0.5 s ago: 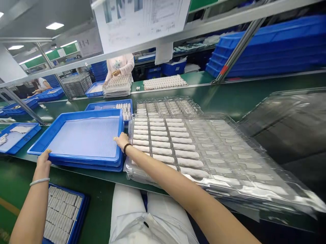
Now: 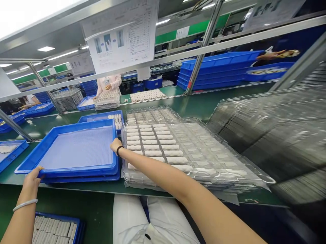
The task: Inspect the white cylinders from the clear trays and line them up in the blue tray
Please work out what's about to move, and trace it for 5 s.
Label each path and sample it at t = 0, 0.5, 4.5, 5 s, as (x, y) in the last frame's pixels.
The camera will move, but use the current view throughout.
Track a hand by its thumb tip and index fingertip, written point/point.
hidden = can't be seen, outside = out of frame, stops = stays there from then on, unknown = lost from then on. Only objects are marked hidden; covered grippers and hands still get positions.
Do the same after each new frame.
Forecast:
empty blue tray with liner: (74, 148) (66, 142) hidden hidden
right hand: (108, 142)/(112, 142) (111, 137)/(114, 137) (142, 156)/(136, 165) (151, 150)/(144, 149)

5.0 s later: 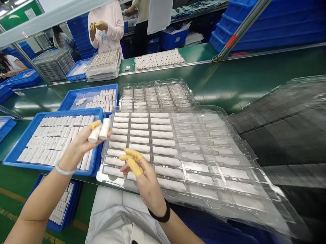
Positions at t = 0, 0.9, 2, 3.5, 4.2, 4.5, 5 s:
white cylinder: (95, 134) (139, 176) (140, 177) (134, 167) (139, 174) (138, 173) (135, 172)
white cylinder: (105, 129) (155, 181) (158, 178) (158, 173) (162, 180) (161, 181) (158, 180)
left hand: (102, 121)/(107, 124) (142, 180)/(148, 162) (149, 180)/(146, 165) (125, 160)/(138, 160) (136, 158)/(148, 167) (134, 156)/(149, 166) (146, 169)/(142, 158)
right hand: (130, 157)/(124, 151) (148, 178)/(145, 165) (151, 182)/(152, 168) (157, 163)/(153, 167) (162, 177)/(154, 171) (164, 169)/(153, 174) (163, 169)/(153, 165)

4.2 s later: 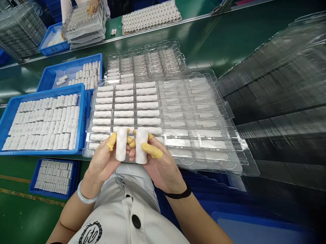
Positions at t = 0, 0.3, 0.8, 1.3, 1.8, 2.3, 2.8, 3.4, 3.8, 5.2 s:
white cylinder: (142, 145) (140, 147) (138, 146) (144, 147) (143, 145) (146, 147) (143, 147) (146, 147) (148, 148) (142, 144)
left hand: (118, 130)/(130, 136) (115, 128)/(131, 135) (127, 137)/(126, 130) (121, 131)/(126, 143) (119, 130)/(130, 136) (119, 130)/(131, 134) (117, 130)/(130, 134) (120, 131)/(129, 134) (121, 133)/(129, 135) (115, 130)/(132, 135)
right hand: (141, 142)/(135, 139) (143, 135)/(133, 141) (143, 135)/(134, 133) (143, 139)/(136, 141) (150, 129)/(132, 132) (146, 133)/(140, 142) (151, 127)/(133, 130) (152, 128)/(134, 130) (146, 134)/(134, 135) (151, 127)/(136, 129)

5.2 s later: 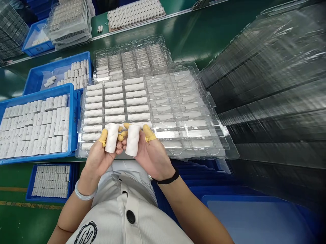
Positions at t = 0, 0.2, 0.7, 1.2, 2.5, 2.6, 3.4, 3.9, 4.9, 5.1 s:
white cylinder: (112, 138) (113, 138) (110, 142) (113, 139) (167, 101) (159, 84) (155, 83) (153, 81) (156, 84) (157, 84)
white cylinder: (133, 140) (132, 139) (133, 140) (137, 144) (180, 102) (170, 83) (158, 76) (157, 76) stops
left hand: (106, 128)/(123, 131) (111, 130)/(123, 134) (107, 133)/(116, 146) (110, 129)/(121, 137) (91, 132)/(96, 128) (90, 132)/(94, 127) (61, 135)/(63, 132) (53, 132)/(56, 130) (69, 140)/(74, 137) (71, 138)/(74, 137)
right hand: (140, 122)/(126, 125) (135, 126)/(126, 128) (136, 129)/(126, 132) (130, 134)/(129, 140) (168, 105)/(167, 100) (165, 90)/(162, 84) (156, 88)/(153, 78) (153, 83)/(155, 76) (155, 87)/(162, 78) (155, 96)/(154, 87)

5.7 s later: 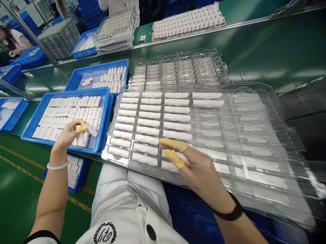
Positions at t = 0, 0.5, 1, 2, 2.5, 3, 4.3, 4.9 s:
white cylinder: (81, 129) (128, 153) (140, 157) (133, 155) (134, 149) stops
white cylinder: (91, 129) (144, 152) (157, 166) (163, 161) (163, 158) (161, 156) (168, 160) (170, 158)
left hand: (88, 127)/(84, 127) (129, 139)/(131, 127) (143, 162)/(149, 145) (132, 146)/(138, 143) (127, 143)/(139, 144) (127, 143)/(139, 143) (138, 141)/(148, 146) (136, 139)/(146, 145)
right hand: (166, 152)/(160, 144) (131, 155)/(128, 141) (145, 162)/(145, 145) (152, 159)/(145, 152) (157, 149)/(149, 148) (156, 148)/(148, 147) (172, 142)/(156, 148) (171, 146)/(156, 145)

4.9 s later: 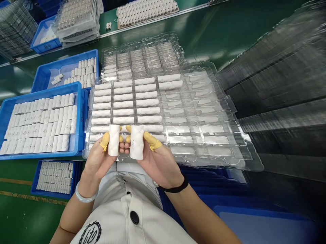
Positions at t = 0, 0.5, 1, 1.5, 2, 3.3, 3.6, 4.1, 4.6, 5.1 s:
left hand: (112, 131)/(121, 134) (113, 131)/(125, 139) (112, 130)/(124, 141) (117, 134)/(125, 137) (110, 130)/(123, 134) (115, 131)/(123, 140) (113, 130)/(124, 135) (112, 128)/(123, 132) (109, 128)/(121, 131) (119, 140)/(123, 129)
right hand: (141, 130)/(129, 132) (139, 131)/(128, 135) (143, 126)/(124, 130) (139, 131)/(125, 131) (138, 133)/(128, 133) (142, 131)/(131, 140) (138, 133)/(129, 140) (143, 125)/(126, 132) (134, 138)/(130, 131) (137, 134)/(131, 133)

